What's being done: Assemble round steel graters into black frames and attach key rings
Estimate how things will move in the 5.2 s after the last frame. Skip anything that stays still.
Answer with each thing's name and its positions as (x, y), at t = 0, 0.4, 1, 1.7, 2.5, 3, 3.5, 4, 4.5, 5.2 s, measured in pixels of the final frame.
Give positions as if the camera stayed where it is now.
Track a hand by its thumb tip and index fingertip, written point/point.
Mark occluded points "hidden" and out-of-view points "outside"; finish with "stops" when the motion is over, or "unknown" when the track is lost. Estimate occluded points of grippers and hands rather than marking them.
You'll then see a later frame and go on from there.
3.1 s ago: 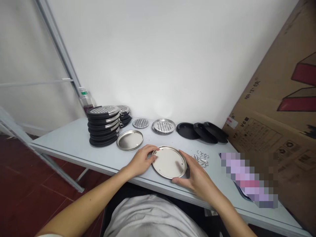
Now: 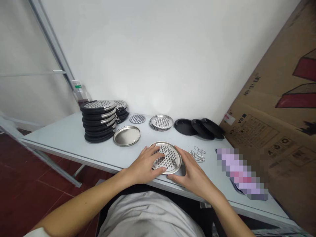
rimmed steel grater lid: (161, 122) (161, 122) (161, 122) (161, 122) (161, 122) (163, 121) (163, 118) (160, 118) (160, 117) (161, 101)
left hand: (166, 171)/(167, 157) (159, 176)/(161, 150) (156, 175)/(156, 157) (156, 175)/(156, 157) (156, 158)/(155, 146) (161, 128)/(161, 129) (160, 116)/(160, 117) (160, 121)/(163, 122) (157, 121)/(160, 122) (153, 104)/(152, 99)
right hand: (171, 174)/(174, 146) (171, 174)/(172, 155) (171, 173)/(173, 153) (171, 172)/(174, 158) (171, 173)/(174, 158) (172, 172)/(175, 150) (171, 172)/(176, 146) (172, 172)/(176, 146) (172, 171)/(176, 146) (172, 170)/(178, 145)

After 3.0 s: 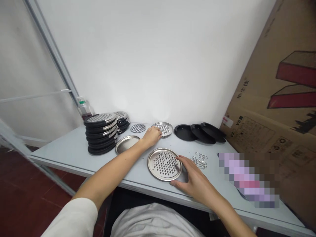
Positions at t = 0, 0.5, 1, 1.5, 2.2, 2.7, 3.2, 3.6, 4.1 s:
flat perforated steel disc: (165, 165) (165, 164) (165, 164) (164, 164) (165, 164) (163, 171) hidden hidden hidden
rimmed steel grater lid: (162, 129) (162, 126) (160, 126) (159, 125) (158, 110) (171, 150) (164, 160) (165, 162) (164, 163)
left hand: (161, 135)/(162, 137) (159, 124)/(160, 125) (159, 129)/(163, 129) (157, 129)/(160, 130) (151, 113)/(150, 109) (156, 148)/(154, 140) (156, 171)/(152, 148) (157, 176)/(155, 153) (158, 178)/(155, 153)
right hand: (174, 181)/(176, 158) (174, 181)/(177, 153) (174, 180)/(176, 154) (174, 180)/(176, 153) (174, 179)/(178, 152) (182, 167)/(190, 146) (176, 174)/(179, 154) (174, 179)/(178, 154) (174, 180)/(177, 155)

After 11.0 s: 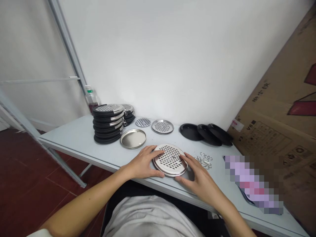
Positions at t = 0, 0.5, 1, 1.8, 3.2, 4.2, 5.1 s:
round steel base tray: (170, 162) (170, 162) (170, 163) (175, 163) (174, 168) (172, 162) (171, 163)
rimmed steel grater lid: (170, 159) (170, 158) (170, 158) (175, 158) (174, 164) (172, 159) (172, 159)
left hand: (164, 179)/(164, 152) (164, 169)/(163, 149) (161, 153)/(159, 150) (160, 160)/(160, 153) (165, 158)/(163, 152) (162, 170)/(164, 152) (179, 128)/(185, 127)
right hand: (178, 176)/(180, 155) (182, 166)/(184, 153) (183, 157)/(183, 149) (190, 165)/(187, 158) (186, 160)/(185, 153) (178, 173)/(181, 155) (176, 180)/(177, 156)

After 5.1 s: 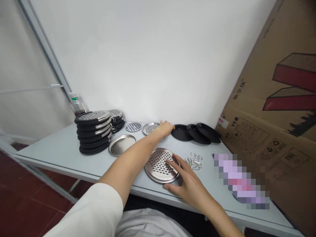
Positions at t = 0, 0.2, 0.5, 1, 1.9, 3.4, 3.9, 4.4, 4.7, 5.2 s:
round steel base tray: (162, 168) (162, 167) (162, 166) (165, 168) (184, 168) (166, 171) (164, 170) stops
rimmed steel grater lid: (162, 164) (162, 163) (162, 162) (165, 163) (184, 164) (166, 166) (164, 166) stops
round black frame: (182, 133) (182, 132) (181, 130) (176, 128) (159, 166) stops
left hand: (169, 130)/(175, 129) (170, 132)/(175, 130) (170, 131)/(175, 127) (168, 132)/(172, 128) (158, 189)/(159, 172) (154, 190)/(157, 162) (154, 189)/(155, 162) (154, 190)/(154, 164) (154, 189)/(154, 163) (155, 189)/(156, 161)
right hand: (167, 186)/(167, 160) (166, 184)/(166, 163) (166, 181)/(167, 161) (171, 182)/(170, 163) (193, 182)/(191, 163) (175, 183)/(175, 160) (176, 180)/(177, 160) (175, 180)/(175, 158) (176, 179)/(175, 158) (176, 179)/(176, 160)

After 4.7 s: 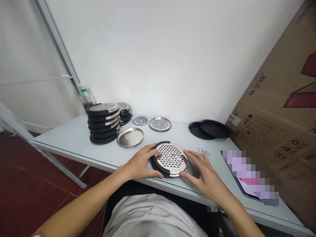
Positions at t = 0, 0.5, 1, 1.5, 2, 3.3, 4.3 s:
round steel base tray: (171, 162) (171, 162) (170, 161) (170, 145) hidden hidden hidden
rimmed steel grater lid: (171, 158) (171, 158) (170, 157) (169, 142) hidden hidden hidden
round black frame: (167, 159) (168, 159) (167, 159) (165, 147) (168, 153) (167, 158) (168, 159)
left hand: (162, 179)/(162, 155) (163, 179)/(164, 153) (162, 179)/(163, 152) (160, 156)/(159, 149) (155, 151)/(156, 140) (156, 157)/(154, 145) (202, 151)/(200, 147)
right hand: (183, 172)/(183, 152) (183, 171)/(184, 154) (183, 170)/(182, 154) (187, 163)/(189, 144) (178, 170)/(179, 149) (185, 162)/(187, 148) (211, 160)/(205, 156)

